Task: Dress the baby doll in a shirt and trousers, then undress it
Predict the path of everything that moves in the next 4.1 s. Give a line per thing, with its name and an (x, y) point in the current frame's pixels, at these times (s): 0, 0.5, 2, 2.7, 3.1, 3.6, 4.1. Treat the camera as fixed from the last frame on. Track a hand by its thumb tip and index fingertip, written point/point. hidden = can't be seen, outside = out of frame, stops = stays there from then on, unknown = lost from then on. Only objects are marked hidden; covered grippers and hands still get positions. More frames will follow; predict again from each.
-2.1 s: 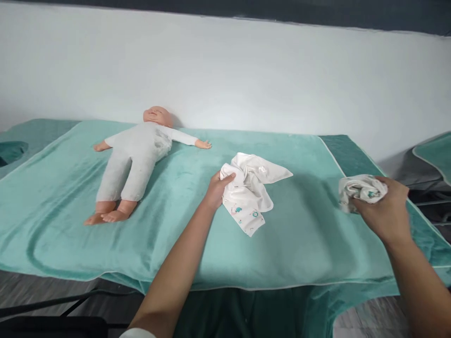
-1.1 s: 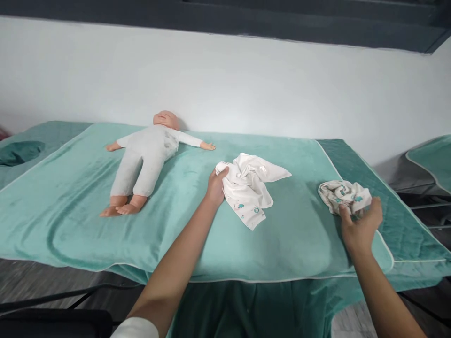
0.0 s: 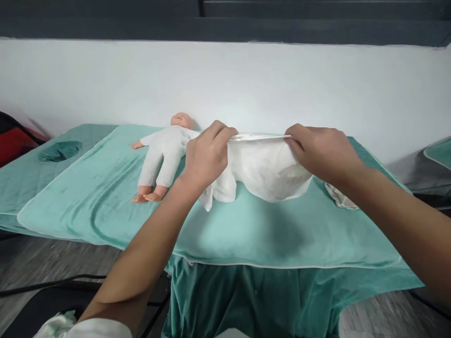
white patterned baby shirt: (257, 167) (259, 170) (253, 179) stops
left hand: (223, 141)/(236, 136) (218, 144)/(223, 143) (242, 162)/(237, 152) (242, 159)/(236, 152) (243, 163)/(234, 156) stops
right hand: (292, 142)/(288, 143) (326, 157)/(314, 153) (261, 165)/(264, 154) (265, 161)/(266, 153) (252, 165)/(249, 161) (248, 162)/(256, 154) (248, 161)/(256, 154)

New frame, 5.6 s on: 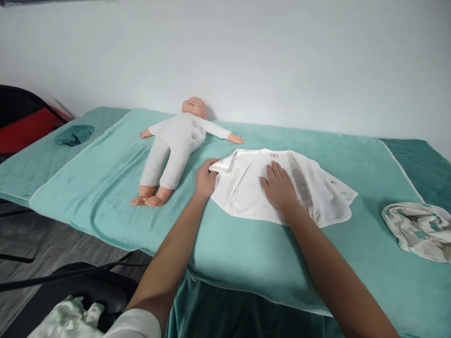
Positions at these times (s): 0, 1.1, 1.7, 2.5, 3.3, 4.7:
right hand: (263, 178)/(268, 166) (260, 195)/(266, 178) (331, 190)/(329, 181) (360, 176)/(370, 173) (346, 167)/(348, 158) (282, 195)/(279, 181)

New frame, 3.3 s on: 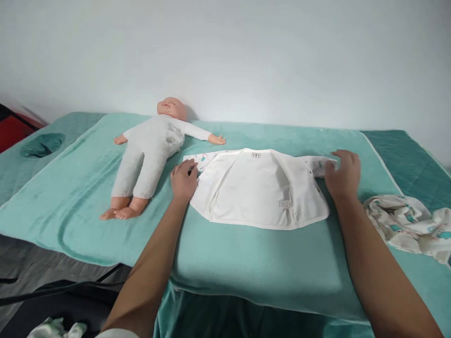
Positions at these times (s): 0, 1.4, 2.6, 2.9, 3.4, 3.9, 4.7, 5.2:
left hand: (194, 168)/(199, 165) (192, 177)/(197, 173) (211, 221)/(219, 215) (209, 216)/(218, 210) (210, 220)/(214, 218) (212, 216)/(212, 219) (215, 221)/(216, 222) (214, 219)/(214, 222)
right hand: (328, 163)/(329, 154) (263, 197)/(261, 182) (302, 229)/(294, 230) (304, 229)/(297, 229) (305, 230)/(299, 232) (307, 232)/(300, 238) stops

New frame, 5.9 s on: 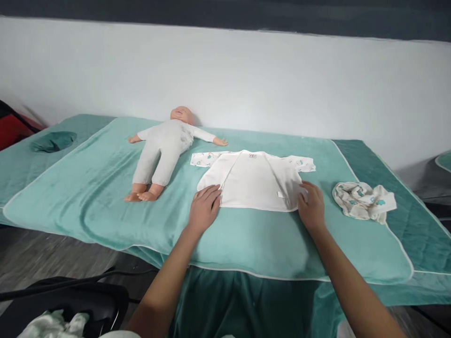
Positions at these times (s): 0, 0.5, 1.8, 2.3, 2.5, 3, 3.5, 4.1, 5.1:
baby doll: (169, 144) (169, 144) (169, 144) (169, 144) (168, 143) (184, 139) (255, 157) (257, 166) (265, 172)
left hand: (219, 198)/(223, 192) (217, 197)/(223, 193) (184, 182)/(189, 175) (149, 145)/(154, 149) (151, 137)/(161, 148) (170, 132)/(179, 138) (245, 149)/(248, 153) (238, 162)/(242, 171) (221, 159)/(221, 164)
right hand: (300, 193)/(299, 185) (308, 169)/(307, 168) (283, 162)/(278, 159) (187, 121)/(198, 120) (177, 119)/(186, 121) (189, 113)/(198, 118) (260, 127)/(267, 126) (258, 133)/(264, 129) (229, 155)/(229, 151)

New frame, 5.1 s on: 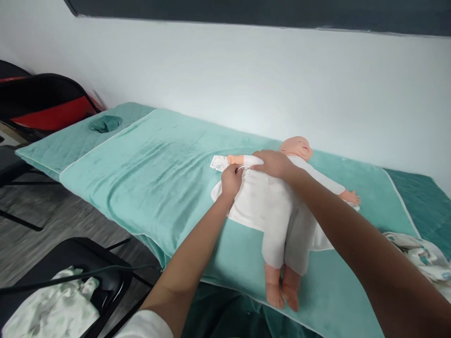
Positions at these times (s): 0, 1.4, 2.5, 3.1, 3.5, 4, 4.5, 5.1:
white patterned baby shirt: (264, 199) (264, 201) (285, 203) (282, 198) (279, 196) (277, 195) (274, 194) (274, 193)
baby doll: (290, 195) (295, 198) (290, 195) (283, 194) stops
left hand: (242, 168)/(241, 173) (241, 169)/(237, 165) (272, 159)/(271, 163) (298, 165)/(292, 168) (273, 179)/(273, 182) (280, 191)/(281, 194) (235, 181)/(237, 168) (215, 166)/(216, 156)
right hand: (252, 166)/(253, 161) (251, 164)/(256, 159) (314, 184)/(315, 173) (304, 187)/(305, 171) stops

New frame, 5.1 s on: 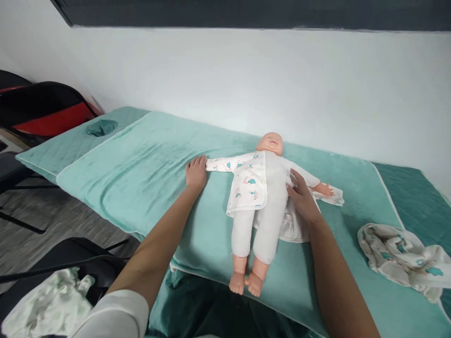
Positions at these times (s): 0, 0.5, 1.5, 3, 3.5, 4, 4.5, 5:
white patterned baby shirt: (264, 190) (260, 190) (269, 191) hidden (277, 192) (271, 189) (263, 184) (258, 183)
baby doll: (262, 188) (262, 188) (257, 187) (251, 185) (250, 185) (253, 187) stops
left hand: (204, 165)/(206, 155) (225, 194)/(229, 191) (276, 160)/(278, 155) (291, 169)/(296, 171) (287, 172)/(287, 174) (298, 177)/(300, 173) (264, 153)/(268, 155) (259, 153)/(265, 152)

